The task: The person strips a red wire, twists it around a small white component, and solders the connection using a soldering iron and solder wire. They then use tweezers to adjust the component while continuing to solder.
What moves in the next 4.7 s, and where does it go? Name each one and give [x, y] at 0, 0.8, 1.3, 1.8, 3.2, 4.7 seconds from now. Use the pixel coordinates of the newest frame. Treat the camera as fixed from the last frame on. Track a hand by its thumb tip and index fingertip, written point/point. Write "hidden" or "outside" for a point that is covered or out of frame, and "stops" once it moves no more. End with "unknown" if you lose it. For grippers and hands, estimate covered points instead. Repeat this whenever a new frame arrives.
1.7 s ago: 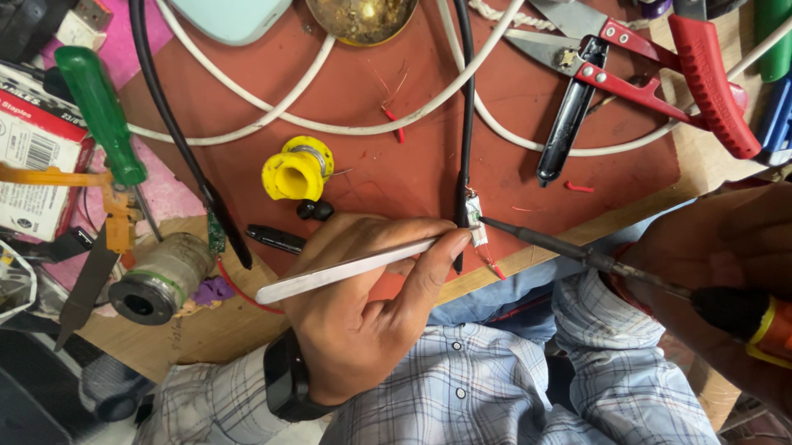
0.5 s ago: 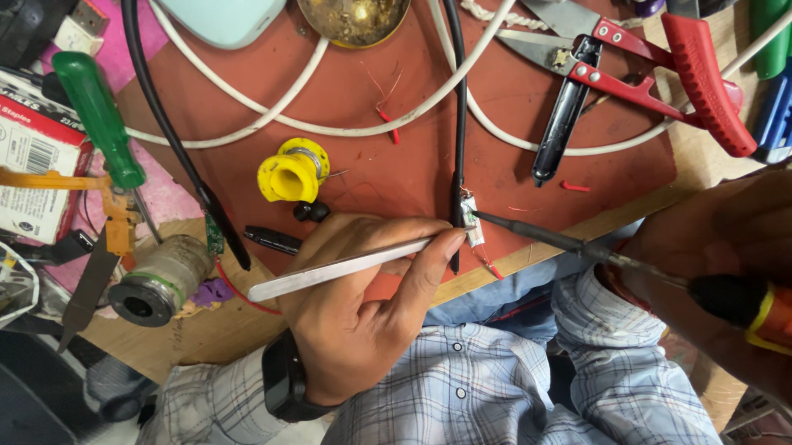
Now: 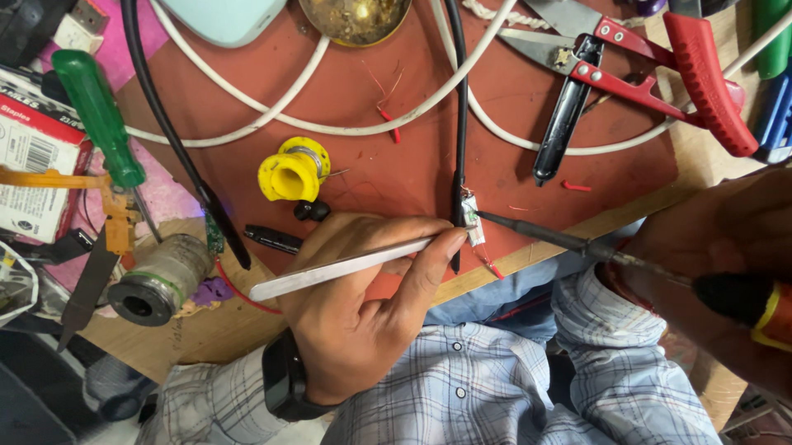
metal tweezers: [358, 263] [357, 264] [370, 270] [358, 271] [399, 319] [406, 322]
soldering iron with orange and black handle: [672, 278] [686, 275] [697, 267] stops
left hand: [449, 237]/[432, 221] [451, 240]/[432, 221] [460, 249]/[443, 228] [457, 252]/[439, 229] [469, 258]/[480, 222] [461, 266]/[483, 224]
right hand: [737, 258]/[740, 273] [756, 295]/[741, 284] [785, 313]/[753, 283] outside/[751, 280] [789, 275]/[749, 265] outside/[749, 267]

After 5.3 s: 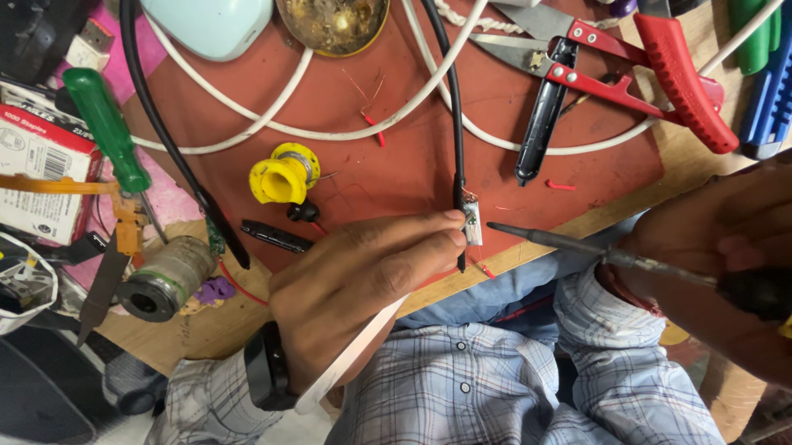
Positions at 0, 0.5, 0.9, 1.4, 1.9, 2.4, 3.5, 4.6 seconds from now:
soldering iron with orange and black handle: [684, 274] [671, 275] hidden hidden hidden hidden [667, 275] [664, 280]
left hand: [417, 272]/[443, 230] [427, 272]/[447, 231] [441, 269]/[454, 228] stops
right hand: outside/[753, 275] outside/[734, 282] unknown

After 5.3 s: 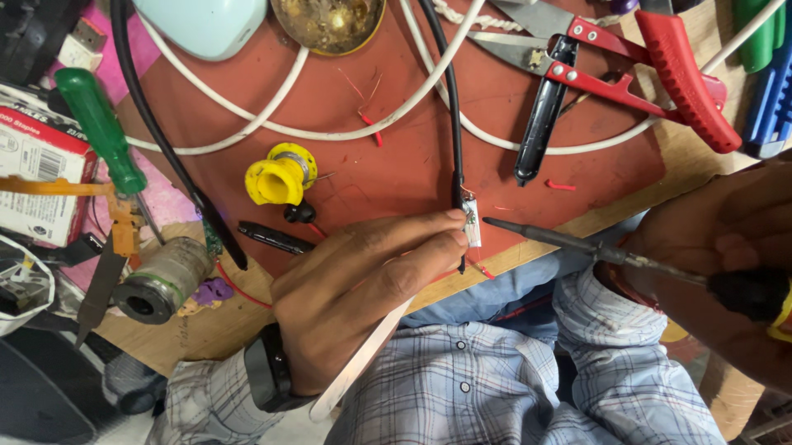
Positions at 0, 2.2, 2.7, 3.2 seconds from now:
metal tweezers: [385, 328] [391, 341] [314, 416] [262, 385]
left hand: [440, 272]/[453, 228] [432, 296]/[452, 280] [397, 393]/[404, 360] [326, 420]/[292, 413]

